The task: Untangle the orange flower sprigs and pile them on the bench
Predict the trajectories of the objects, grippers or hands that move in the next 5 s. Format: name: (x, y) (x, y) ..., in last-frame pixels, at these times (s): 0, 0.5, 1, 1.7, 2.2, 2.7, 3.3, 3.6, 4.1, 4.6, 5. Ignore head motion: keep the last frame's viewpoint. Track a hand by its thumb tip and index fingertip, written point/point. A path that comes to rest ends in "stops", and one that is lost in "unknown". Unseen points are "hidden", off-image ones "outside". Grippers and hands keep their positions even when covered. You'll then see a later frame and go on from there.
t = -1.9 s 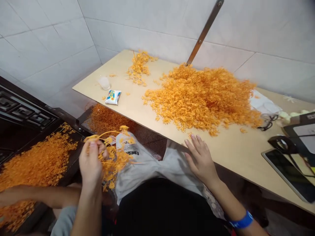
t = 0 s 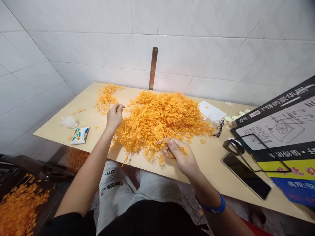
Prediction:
tangled bunch of orange flower sprigs: (134, 138) (119, 127) (124, 116) (133, 104) (133, 100) (140, 110) (153, 129) (150, 122) (146, 116) (149, 128) (147, 119)
left hand: (121, 106)/(125, 108) (120, 97)/(122, 99) (129, 85)/(128, 87) (132, 72)/(134, 64) (116, 54)/(127, 59) (132, 53)/(137, 65) (122, 71)/(120, 74) (135, 75)/(136, 80) (141, 75)/(147, 85) (125, 78)/(124, 81) (143, 95)/(144, 84)
right hand: (167, 140)/(160, 147) (185, 125)/(176, 135) (122, 97)/(126, 104) (129, 70)/(131, 80) (123, 69)/(133, 86) (131, 84)/(135, 91) (145, 90)/(150, 98) (146, 87)/(147, 94) (136, 85)/(139, 97) (140, 81)/(145, 96) (144, 77)/(143, 85)

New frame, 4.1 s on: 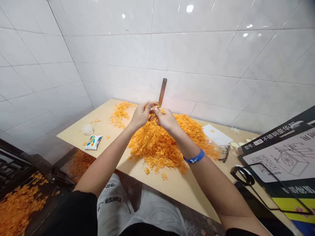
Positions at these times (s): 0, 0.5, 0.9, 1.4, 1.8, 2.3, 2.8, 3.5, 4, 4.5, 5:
tangled bunch of orange flower sprigs: (155, 131) (158, 141) (155, 134) (148, 136) (140, 139) (111, 126) (147, 125) (134, 130) (144, 125) (127, 127) (132, 131)
left hand: (155, 101)/(159, 107) (141, 100)/(139, 101) (155, 115)/(156, 106) (145, 116)/(146, 120) (147, 114)/(145, 123) (101, 92)/(105, 108) (151, 117)/(149, 104) (140, 104)/(141, 106) (151, 101)/(150, 108) (135, 104)/(134, 108) (145, 105)/(144, 112)
right hand: (150, 107)/(151, 115) (154, 105)/(157, 116) (157, 102)/(156, 107) (149, 109)/(148, 114) (144, 111)/(148, 121) (156, 112)/(159, 121) (151, 108)/(148, 108) (156, 119)/(156, 123) (149, 116)/(154, 120) (166, 98)/(169, 104) (178, 89)/(179, 101)

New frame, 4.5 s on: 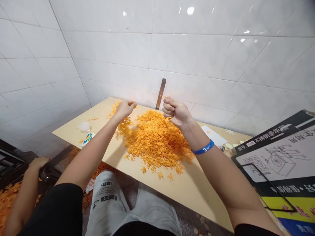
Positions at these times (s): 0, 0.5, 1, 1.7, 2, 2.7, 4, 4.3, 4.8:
tangled bunch of orange flower sprigs: (125, 126) (130, 129) (142, 122) (148, 122) (129, 113) (150, 130) (149, 133) (137, 139) (143, 140)
left hand: (134, 103)/(133, 106) (144, 104)/(143, 111) (148, 99)/(147, 109) (154, 95)/(154, 102) (138, 90)/(138, 98) (160, 106)/(159, 111) (162, 109)/(157, 118) (150, 110)/(147, 119) (154, 119)/(150, 128)
right hand: (165, 98)/(168, 104) (177, 90)/(178, 101) (149, 109)/(155, 113) (152, 102)/(157, 110) (160, 106)/(164, 113) (165, 99)/(167, 102) (171, 99)/(172, 102) (178, 93)/(180, 97) (160, 104)/(162, 104)

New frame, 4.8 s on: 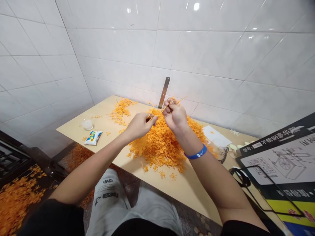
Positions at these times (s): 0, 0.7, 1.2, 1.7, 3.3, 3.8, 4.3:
tangled bunch of orange flower sprigs: (147, 139) (103, 141) (76, 163) (52, 178) hidden outside (108, 173)
small clump of orange sprigs: (122, 110) (122, 110) (122, 110) (122, 110) (107, 75) hidden hidden
left hand: (158, 117)/(153, 127) (108, 109)/(111, 116) (64, 129)/(70, 133) (35, 152)/(43, 154) unknown
right hand: (164, 102)/(166, 103) (165, 124)/(160, 114) (170, 125)/(166, 120) (119, 115)/(120, 116) (112, 77)/(111, 75) outside (112, 157)/(114, 155)

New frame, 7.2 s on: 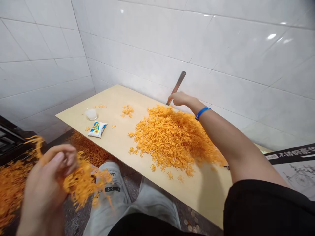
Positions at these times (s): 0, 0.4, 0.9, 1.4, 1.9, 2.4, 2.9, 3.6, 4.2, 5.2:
tangled bunch of orange flower sprigs: (83, 181) (146, 156) (209, 121) (216, 123) (226, 134) (222, 133) (224, 128) (215, 136) (200, 126) (249, 129)
left hand: (75, 151)/(79, 150) (134, 130)/(147, 133) (232, 107)/(243, 108) (217, 118)/(220, 112) (228, 126)/(221, 133) (209, 116)/(216, 110) (230, 118)/(228, 115) (216, 96)/(203, 106) (188, 87)/(185, 97) (234, 106)/(224, 118)
right hand: (174, 101)/(168, 102) (152, 146)/(145, 139) (197, 124)/(192, 113) (222, 123)/(215, 113) (217, 132)/(217, 133) (251, 121)/(236, 125) (237, 114)/(227, 116) (210, 129)/(204, 131) (207, 122)/(213, 134) (251, 120)/(237, 118)

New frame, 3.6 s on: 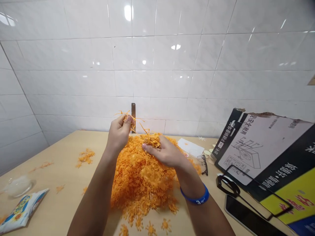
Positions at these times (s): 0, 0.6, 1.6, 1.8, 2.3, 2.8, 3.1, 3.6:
tangled bunch of orange flower sprigs: (153, 151) (144, 146) (165, 134) (161, 138) (203, 133) (176, 129) (171, 129) (156, 141)
left hand: (135, 116)/(134, 128) (124, 116)/(126, 124) (147, 120)/(150, 131) (150, 121)/(153, 133) (137, 122)/(142, 120) (157, 127)/(162, 122) (167, 134)/(164, 117) (150, 125)/(152, 127)
right hand: (142, 146)/(145, 150) (143, 140)/(154, 149) (160, 126)/(155, 128) (166, 127)/(160, 136) (219, 120)/(211, 132) (183, 117)/(175, 122) (174, 121)/(166, 123) (153, 127)/(146, 135)

